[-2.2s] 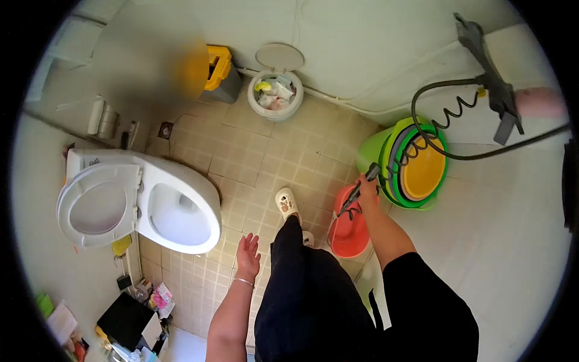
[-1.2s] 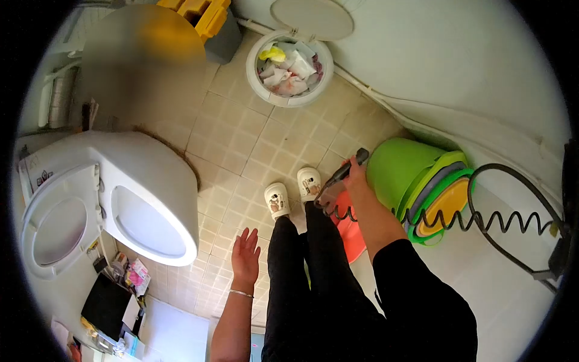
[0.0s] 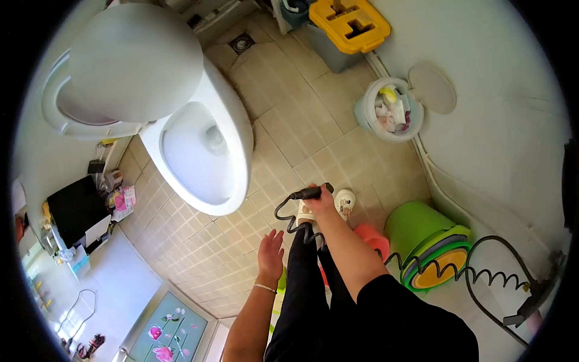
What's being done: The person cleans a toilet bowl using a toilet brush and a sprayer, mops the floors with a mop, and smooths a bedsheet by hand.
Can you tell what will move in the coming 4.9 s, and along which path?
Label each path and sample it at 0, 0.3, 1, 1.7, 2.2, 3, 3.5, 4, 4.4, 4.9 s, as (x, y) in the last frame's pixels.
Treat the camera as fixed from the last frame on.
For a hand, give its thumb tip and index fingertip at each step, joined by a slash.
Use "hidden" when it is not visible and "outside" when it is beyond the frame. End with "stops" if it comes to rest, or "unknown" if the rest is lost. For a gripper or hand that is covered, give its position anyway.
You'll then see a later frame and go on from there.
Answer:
black handheld sprayer with coiled hose: (312, 192) (312, 193) (346, 119) (230, 5) (235, 62) (316, 140) hidden hidden hidden hidden
left hand: (265, 236)/(276, 229) (256, 247)/(267, 239) (249, 188)/(269, 175) (244, 30)/(245, 29) (247, 63)/(241, 59) (340, 157)/(323, 131) unknown
right hand: (324, 185)/(316, 186) (324, 185)/(318, 187) (340, 114)/(354, 111) (222, 15)/(244, 3) (403, 147)/(442, 136) (494, 327)/(512, 326) (464, 352)/(475, 343) unknown

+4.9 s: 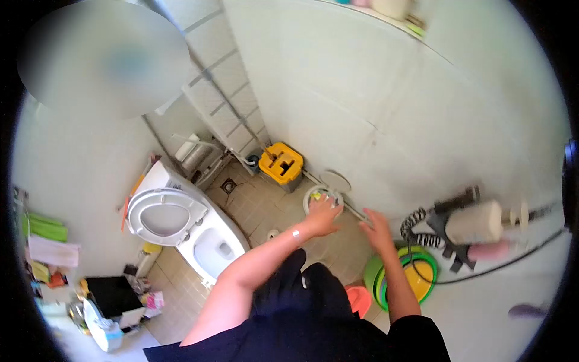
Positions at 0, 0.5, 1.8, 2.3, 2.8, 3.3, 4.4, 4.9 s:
flat mop with metal handle and gray head: (222, 95) (208, 82) hidden (168, 309) (235, 351) outside (200, 361) outside
left hand: (340, 226)/(340, 204) (209, 217)/(206, 211) unknown
right hand: (361, 221)/(369, 206) (208, 91)/(216, 88) unknown

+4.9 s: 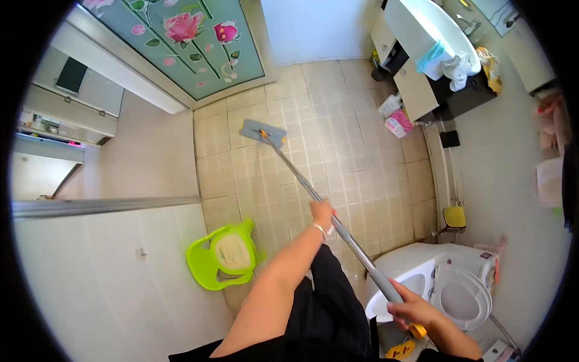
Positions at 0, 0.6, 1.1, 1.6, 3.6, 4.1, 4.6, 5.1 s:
flat mop with metal handle and gray head: (326, 208) (333, 167) (226, 131) (183, 139) (94, 131) (59, 149) (85, 120) (85, 123)
left hand: (325, 199)/(324, 202) (361, 175)/(362, 180) (247, 136)/(250, 140) (209, 137)/(214, 140) (106, 118)/(105, 117) (73, 151)/(73, 149) (95, 107)/(94, 106) (98, 126)/(97, 123)
right hand: (388, 308)/(388, 282) (484, 265)/(474, 236) (287, 178)/(297, 178) (249, 98)/(248, 88) (70, 89)/(75, 83) (41, 120)/(42, 125) (58, 67)/(61, 68) (74, 89)/(75, 89)

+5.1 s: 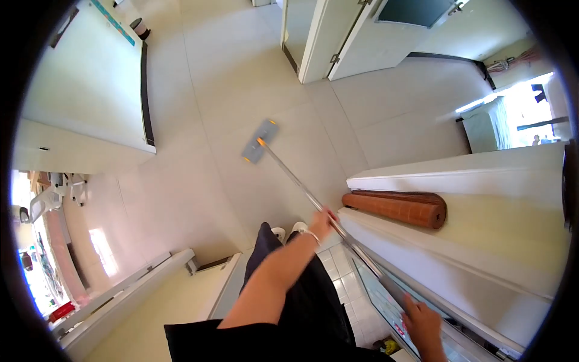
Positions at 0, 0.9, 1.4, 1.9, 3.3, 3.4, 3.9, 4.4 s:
flat mop with metal handle and gray head: (326, 215) (203, 74) (148, 70) (252, 107) (102, 182) (88, 177) (73, 201) (69, 217)
left hand: (320, 202)/(325, 208) (220, 81)/(220, 83) (167, 81)/(169, 81) (265, 100)/(270, 97) (112, 171)/(114, 171) (102, 165)/(103, 166) (85, 196)/(88, 197) (77, 205)/(79, 208)
right hand: (399, 316)/(404, 297) (261, 59)/(250, 51) outside outside (92, 160)/(97, 150) (70, 150)/(73, 145) (62, 177)/(62, 174) (44, 204)/(47, 196)

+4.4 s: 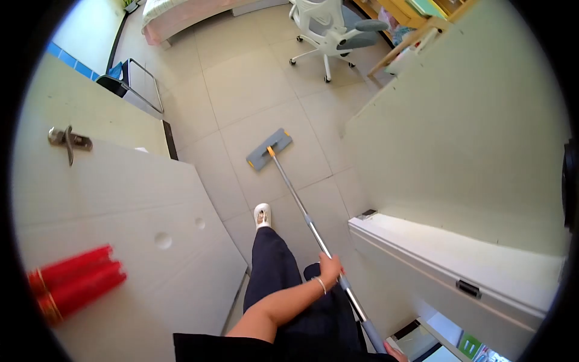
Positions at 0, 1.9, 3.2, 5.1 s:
flat mop with metal handle and gray head: (318, 239) hidden outside hidden

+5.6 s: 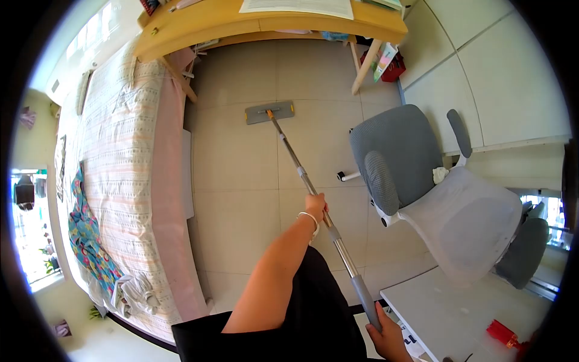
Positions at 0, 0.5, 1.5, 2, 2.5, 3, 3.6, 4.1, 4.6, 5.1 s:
flat mop with metal handle and gray head: (313, 193) (274, 139) (197, 39) (270, 135) (298, 148) (153, 84) (135, 81) (183, 54) (179, 58) (125, 221)

